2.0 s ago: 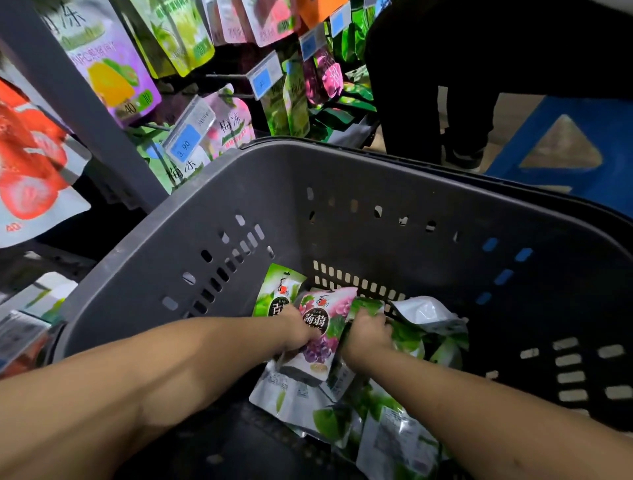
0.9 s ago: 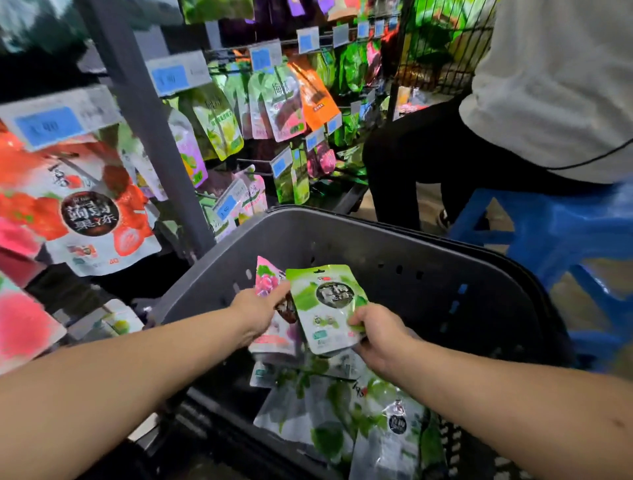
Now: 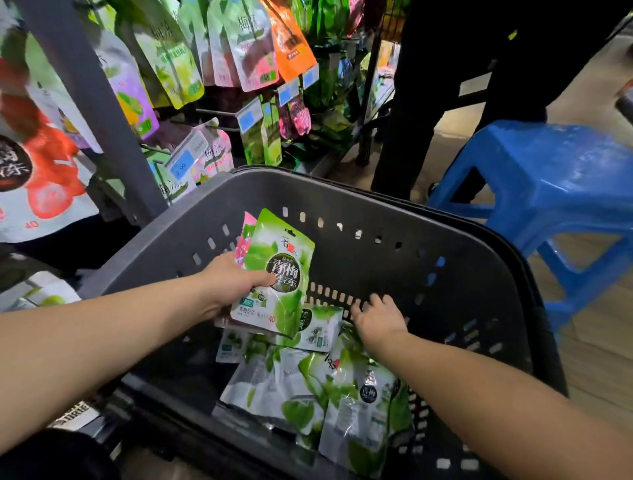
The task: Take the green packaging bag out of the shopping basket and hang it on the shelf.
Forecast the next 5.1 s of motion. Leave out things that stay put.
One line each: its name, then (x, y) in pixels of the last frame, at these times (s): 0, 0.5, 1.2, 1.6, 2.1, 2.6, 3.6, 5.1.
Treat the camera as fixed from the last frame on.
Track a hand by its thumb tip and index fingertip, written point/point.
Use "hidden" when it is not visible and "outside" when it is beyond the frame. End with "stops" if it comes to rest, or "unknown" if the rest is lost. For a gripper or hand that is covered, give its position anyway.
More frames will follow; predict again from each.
pink grape jelly pouch: (244, 252) (222, 243) (219, 273) (239, 264) (211, 201) (84, 185) hidden hidden
green plum jelly pouch: (274, 274) (260, 251) (237, 239) (266, 241) (235, 192) (155, 298) hidden hidden
green plum jelly pouch: (374, 308) (366, 295) (362, 216) (320, 214) (291, 234) (210, 207) hidden hidden
left hand: (274, 281)/(271, 272) (260, 246)/(251, 250) (243, 232)/(225, 249) (243, 203)/(242, 244) (261, 197)/(250, 201) (158, 187)/(136, 216) unknown
right hand: (366, 326)/(357, 301) (371, 273)/(378, 262) (402, 185)/(399, 161) (350, 226)/(363, 209) (324, 217)/(343, 226) (244, 205)/(265, 169) unknown

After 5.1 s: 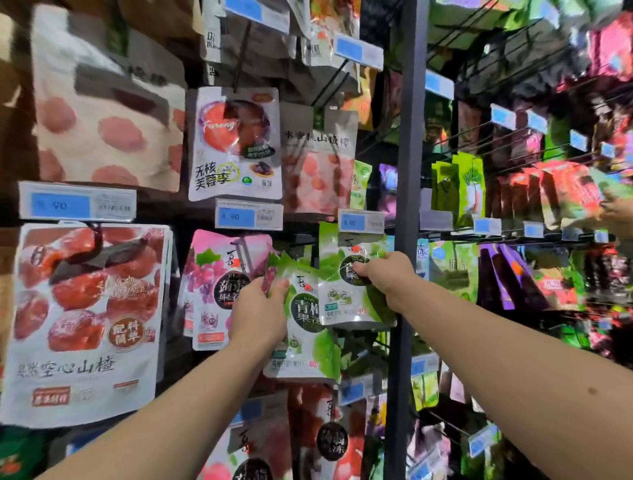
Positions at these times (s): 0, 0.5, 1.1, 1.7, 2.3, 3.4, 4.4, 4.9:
pink grape jelly pouch: (270, 287) (263, 283) (239, 288) (251, 289) (283, 315) (270, 306) (264, 311) (243, 306)
green plum jelly pouch: (302, 322) (293, 323) (268, 331) (287, 329) (347, 281) (311, 279) (306, 267) (306, 267)
green plum jelly pouch: (354, 275) (347, 281) (319, 278) (323, 263) (323, 263) hidden hidden hidden
left hand: (282, 274)/(282, 290) (276, 276)/(273, 299) (253, 282)/(245, 312) (269, 283)/(263, 311) (282, 279)/(281, 309) (268, 269)/(262, 299) (259, 274)/(267, 292) (231, 259)/(230, 262)
right hand: (346, 264)/(363, 264) (346, 264)/(362, 266) (320, 269)/(346, 262) (311, 293)/(321, 296) (361, 278)/(373, 253) (306, 292)/(325, 261) (280, 284)/(284, 280) (258, 283)/(276, 241)

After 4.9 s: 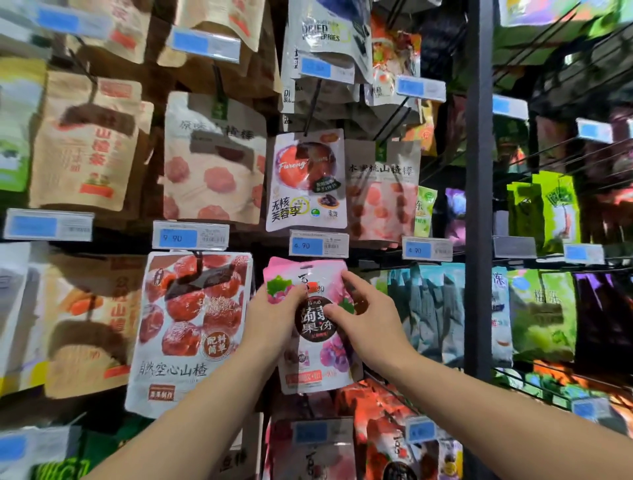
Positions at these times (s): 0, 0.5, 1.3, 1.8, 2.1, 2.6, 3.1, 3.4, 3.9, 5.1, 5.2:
pink grape jelly pouch: (313, 329) (314, 319) (305, 318) (306, 315) (306, 314) (302, 316) (298, 323) (298, 323) hidden hidden hidden
left hand: (302, 284)/(301, 287) (300, 273)/(301, 269) (312, 329)/(278, 284) (313, 322)/(274, 289) (310, 314)/(259, 291) (317, 340)/(292, 302) outside outside outside outside outside
right hand: (326, 307)/(343, 268) (327, 297)/(344, 266) (319, 330)/(335, 287) (323, 322)/(345, 291) (319, 323)/(343, 294) (342, 343)/(359, 314) outside outside outside outside outside

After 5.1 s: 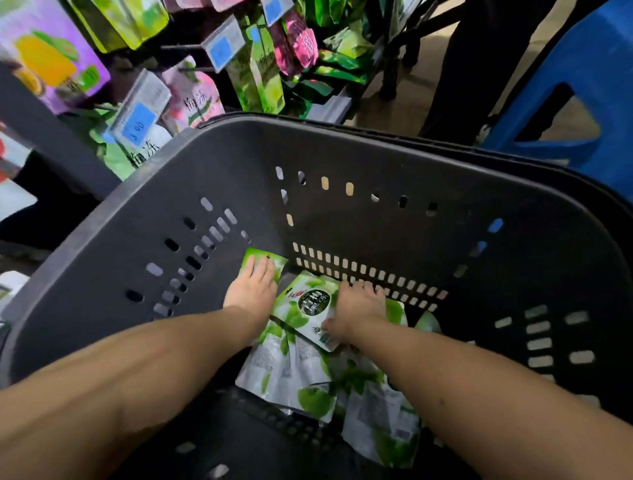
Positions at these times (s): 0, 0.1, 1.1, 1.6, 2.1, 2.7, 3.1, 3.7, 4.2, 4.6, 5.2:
green plum jelly pouch: (261, 277) (261, 277) (291, 336) (288, 328) (304, 327) (280, 333) (257, 329) (228, 319) hidden hidden hidden
green plum jelly pouch: (311, 309) (313, 312) (367, 333) (350, 336) (374, 340) (324, 305) (300, 296) (278, 289) (228, 307) (133, 360) outside
green plum jelly pouch: (382, 411) (382, 411) (382, 411) (382, 411) (382, 411) (382, 411) (385, 409) (378, 412) (278, 468) outside outside
left hand: (263, 302)/(269, 270) (262, 307)/(272, 270) (294, 317)/(310, 308) (295, 307)/(258, 294) (309, 294)/(297, 307) (329, 280)/(311, 295) (316, 278)/(285, 296) (301, 267)/(278, 274) (227, 263)/(228, 274) (157, 265)/(186, 291) (129, 250)/(112, 361)
right hand: (325, 321)/(347, 284) (333, 326)/(356, 290) (400, 338)/(410, 323) (356, 342)/(376, 342) (399, 335)/(406, 325) (338, 323)/(346, 310) (378, 334)/(371, 324) (367, 350)/(380, 343) (317, 294)/(279, 285) (258, 310)/(212, 277) (217, 226)/(203, 215)

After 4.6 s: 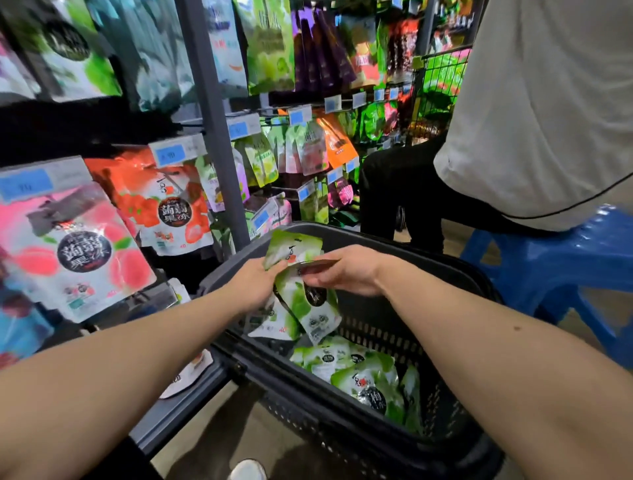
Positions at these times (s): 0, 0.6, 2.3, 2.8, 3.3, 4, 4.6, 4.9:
green plum jelly pouch: (284, 282) (284, 293) hidden (64, 38) (62, 57) outside outside outside
green plum jelly pouch: (311, 302) (314, 291) hidden hidden outside outside outside outside
left hand: (289, 262)/(294, 275) (294, 247)/(285, 275) unknown
right hand: (321, 284)/(304, 272) (311, 252)/(311, 245) unknown

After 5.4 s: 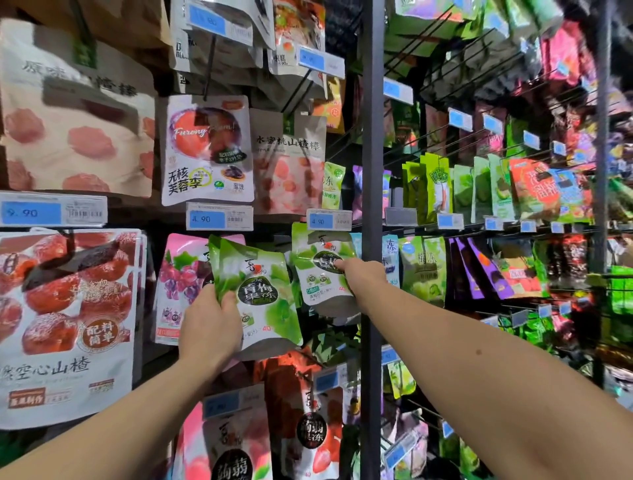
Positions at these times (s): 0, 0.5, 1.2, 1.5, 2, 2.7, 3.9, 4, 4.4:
green plum jelly pouch: (216, 257) (211, 255) (192, 262) (200, 264) (202, 263) (272, 272) (254, 300) (251, 300) (244, 298)
green plum jelly pouch: (257, 297) (253, 293) (239, 302) (244, 302) (243, 301) (308, 292) (323, 272) (323, 272) (315, 278)
green plum jelly pouch: (325, 267) (320, 280) (309, 276) (296, 276) (288, 273) hidden (281, 277) (281, 277) hidden
left hand: (227, 288)/(230, 301) (221, 285)/(225, 298) (205, 292)/(205, 304) (211, 291)/(211, 304) (209, 291)/(211, 305) (285, 283)/(264, 310) (236, 275)/(225, 306) (235, 274)/(226, 305) (225, 272)/(218, 302)
right hand: (330, 261)/(349, 272) (330, 269)/(351, 280) (324, 292)/(325, 298) (292, 287)/(313, 303) (282, 291)/(290, 298) (312, 311)/(316, 312) (325, 270)/(345, 250) (325, 269)/(346, 249) (312, 287)/(335, 257)

